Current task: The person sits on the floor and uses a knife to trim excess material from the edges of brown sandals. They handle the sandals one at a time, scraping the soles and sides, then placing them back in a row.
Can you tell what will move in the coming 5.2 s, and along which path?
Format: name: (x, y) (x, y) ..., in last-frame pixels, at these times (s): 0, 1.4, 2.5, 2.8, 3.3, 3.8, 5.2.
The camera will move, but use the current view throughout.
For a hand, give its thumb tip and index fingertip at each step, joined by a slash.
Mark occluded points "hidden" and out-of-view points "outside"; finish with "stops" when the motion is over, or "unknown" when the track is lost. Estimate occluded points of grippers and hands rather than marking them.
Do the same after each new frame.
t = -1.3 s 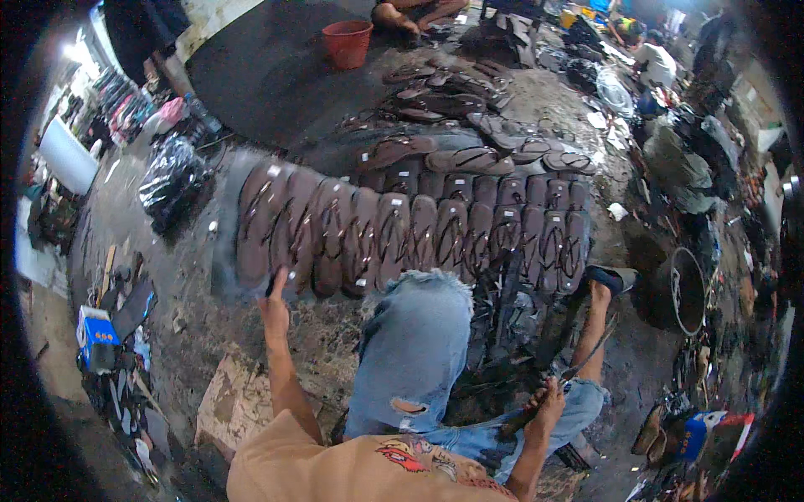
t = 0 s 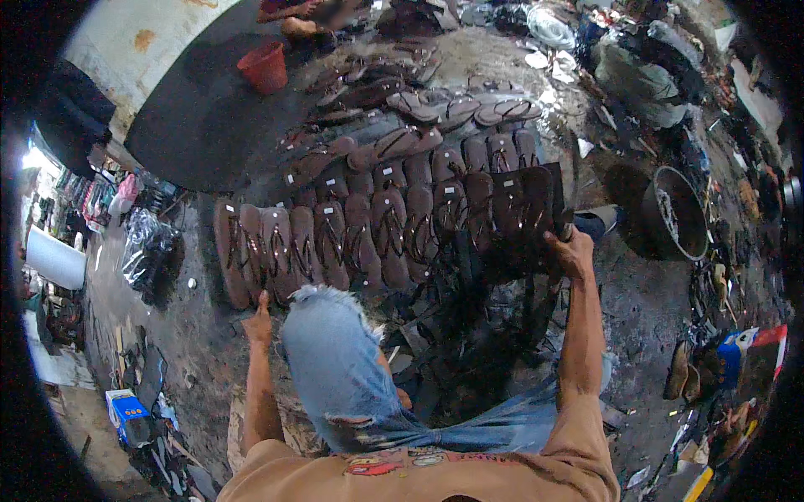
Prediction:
long knife: (562, 211) (553, 162) (601, 412) (589, 437) (603, 440) (621, 414) hidden
grey rubber sheet of brown sandals: (387, 236) (413, 214) (608, 309) (612, 307) (612, 308) (601, 293) (579, 317)
brown sandal with rectangular sticker: (231, 255) hidden (566, 242) (574, 239) (563, 225) (554, 211) (502, 295)
brown sandal with round sticker: (254, 255) hidden (558, 256) (563, 254) (557, 244) (552, 236) (535, 301)
brown sandal with round sticker: (278, 255) hidden (561, 277) (566, 276) (567, 281) (561, 263) (563, 306)
left hand: (258, 312)/(255, 294) (276, 250)/(263, 236) (544, 292)/(555, 259) (547, 282)/(567, 246) (542, 288)/(597, 267) (552, 270)/(536, 242) (473, 340)/(466, 356)
right hand: (549, 239)/(556, 232) (544, 223)/(550, 215) (582, 442)/(582, 437) (575, 458)/(572, 457) (591, 444)/(600, 443) (592, 441)/(605, 436) (449, 366)/(453, 364)

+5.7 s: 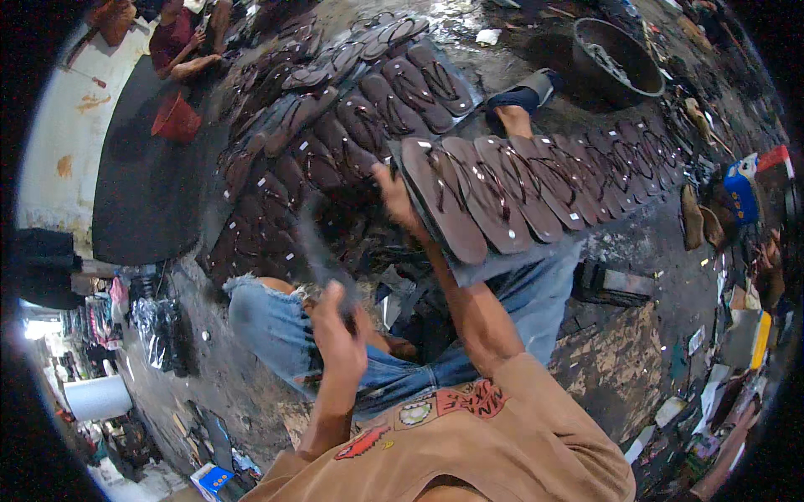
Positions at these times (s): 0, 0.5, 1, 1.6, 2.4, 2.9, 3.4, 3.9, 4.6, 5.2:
long knife: hidden (531, 294) (465, 280) hidden hidden (461, 142) (432, 262) (413, 355) (477, 295) (380, 372)
grey rubber sheet of brown sandals: (546, 188) (537, 190) (531, 188) (527, 185) (528, 184) (551, 178) stops
brown sandal with rectangular sticker: (442, 201) (421, 222) (418, 205) (413, 207) (417, 201) (373, 230) (349, 342) (353, 363) (339, 398) (383, 434)
brown sandal with round sticker: (485, 195) (461, 207) (463, 192) (458, 197) (460, 191) (462, 209) stops
brown sandal with round sticker: (519, 188) (498, 191) (502, 185) (496, 188) (500, 184) (496, 193) stops
left hand: (325, 276)/(349, 277) (431, 240)/(437, 255) (428, 219)/(437, 241) (421, 226)/(428, 238) (423, 218)/(427, 234) (364, 320)/(383, 305) (296, 279)/(327, 277) (297, 317)/(316, 298) (358, 403)/(356, 353) (416, 435)/(411, 403)
right hand: (380, 168)/(387, 172) (516, 327)/(517, 317) (467, 313)/(469, 325) (428, 272)/(431, 249) (415, 223)/(422, 223) (428, 187)/(407, 212) (453, 309)/(437, 304) (462, 403)/(466, 394) (491, 334)/(478, 326) (464, 403)/(459, 391)

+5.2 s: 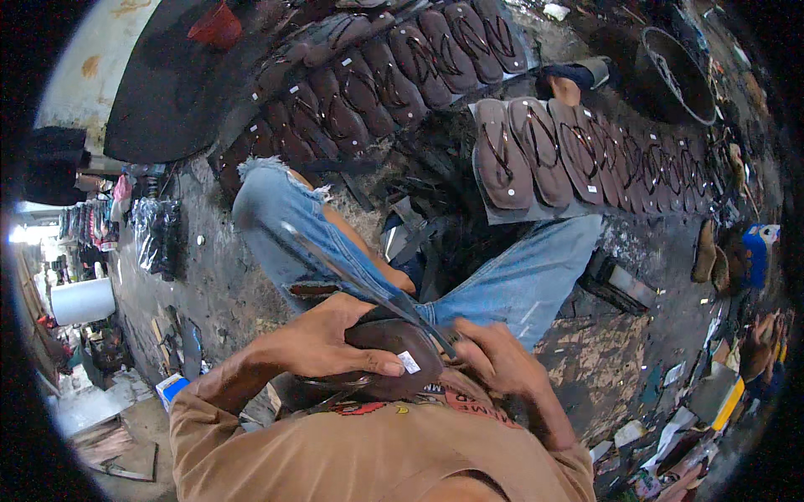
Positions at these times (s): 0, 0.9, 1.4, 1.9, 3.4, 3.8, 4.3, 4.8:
long knife: (377, 296) (436, 274) (369, 191) (354, 28) (463, 60) (451, 216) (520, 254) (573, 286)
brown sandal with rectangular sticker: (367, 361) (344, 201) (349, 210) (356, 220) (322, 159) (358, 174) (373, 216) hidden
left hand: (403, 371)/(406, 335) (385, 251)/(382, 224) (392, 285)/(387, 251) (388, 308)/(384, 279) (360, 201)/(368, 147) (374, 182)/(379, 156) (403, 267)/(395, 230) (476, 148)/(425, 152)
right hand: (456, 352)/(452, 338) (477, 343)/(483, 334) (431, 247)/(438, 240) (383, 84)/(398, 93) (481, 175)/(464, 187) (482, 298)/(490, 294) (466, 240)/(464, 247) (602, 265)/(573, 272)

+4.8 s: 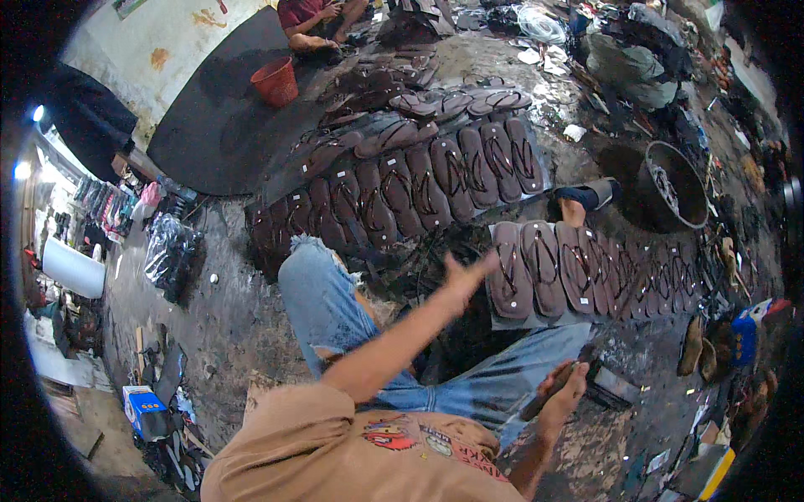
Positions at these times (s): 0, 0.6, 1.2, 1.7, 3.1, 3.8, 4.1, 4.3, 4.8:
long knife: (562, 383) (527, 340) (476, 297) hidden (438, 352) (384, 248) (417, 263) (416, 260) (512, 356)
grey rubber sheet of brown sandals: (590, 271) (578, 263) (573, 262) (560, 262) (582, 273) stops
brown sandal with round sticker: (509, 270) (482, 238) (499, 234) (494, 235) (380, 336) (399, 328) (405, 339) (448, 355) (429, 239)
brown sandal with round sticker: (543, 269) (519, 247) (530, 243) (522, 243) (504, 269) stops
left hand: (494, 260)/(448, 255) (469, 255)/(450, 248) (478, 253)/(470, 245) (478, 255)/(467, 244) (386, 283)/(397, 291) (404, 283)/(404, 282) (406, 289)/(404, 281) (464, 323)/(462, 305) (411, 235)/(424, 229)
right hand: (588, 365)/(563, 371) (508, 371)/(508, 368) (473, 310)/(480, 309) (462, 301)/(470, 293) (468, 407)/(470, 404) (444, 264)/(454, 281) (481, 297)/(491, 313) (457, 287)/(449, 278) (516, 361)/(503, 355)

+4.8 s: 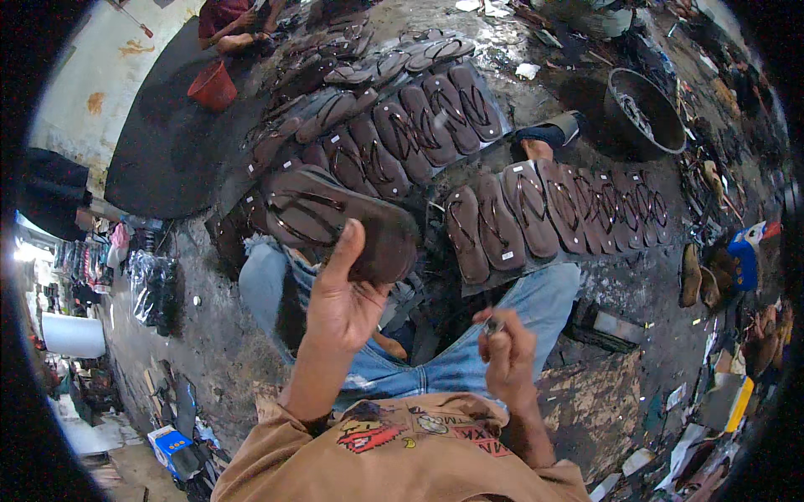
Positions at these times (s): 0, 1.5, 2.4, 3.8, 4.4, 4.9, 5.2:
long knife: (490, 324) (366, 171) (369, 271) (512, 215) (381, 282) (463, 270) (573, 306)
brown sandal with round sticker: (339, 226) (350, 297) (360, 350) (305, 257) (337, 278) (307, 153) hidden
left hand: (341, 220)/(358, 208) (390, 361)/(388, 328) (341, 291)/(345, 277) (314, 290)/(317, 268) (371, 333)/(371, 309) (294, 191)/(306, 167) (449, 205)/(420, 213)
right hand: (495, 330)/(482, 324) (384, 228)/(371, 245) (427, 335)/(434, 332) (503, 289)/(485, 292) (445, 338)/(452, 342) (476, 278)/(461, 292) (583, 309)/(554, 312)

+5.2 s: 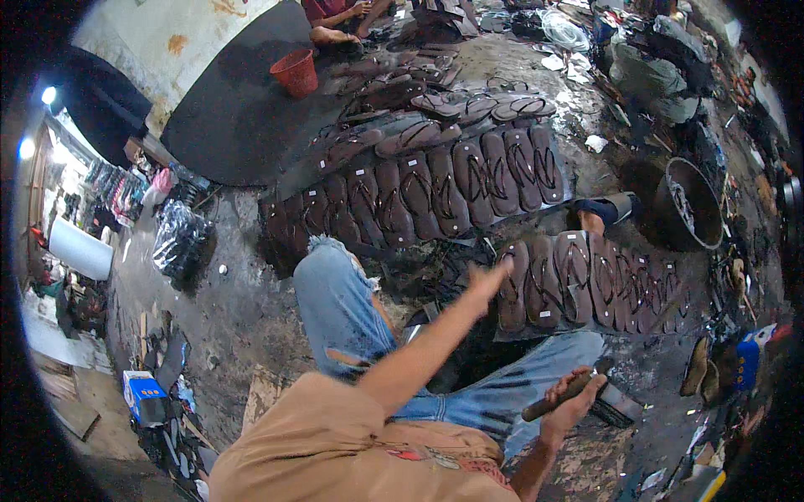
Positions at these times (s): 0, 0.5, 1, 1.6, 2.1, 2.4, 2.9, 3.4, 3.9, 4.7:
long knife: (597, 374) (602, 303) (498, 346) (492, 311) (511, 283) (524, 261) (553, 210) (445, 373) (426, 261) (516, 303)
brown sandal with round sticker: (511, 286) (515, 252) (501, 246) (496, 252) (495, 253) (485, 275) (465, 329) (413, 358) (426, 358) (450, 265)
left hand: (512, 255)/(480, 254) (529, 268)/(500, 272) (504, 248)/(499, 257) (499, 261)/(494, 267) (494, 255)/(495, 267) (483, 275)/(475, 279) (445, 270)/(443, 261) (405, 285)/(416, 286) (431, 307)/(429, 297) (465, 285)/(464, 272)
right hand: (605, 378)/(578, 376) (548, 364)/(552, 352) (490, 371)/(487, 379) (488, 316)/(500, 303) (481, 294)/(491, 286) (492, 267)/(486, 273) (498, 292)/(504, 276) (468, 443)/(470, 437) (473, 320)/(478, 325) (512, 391)/(506, 383)

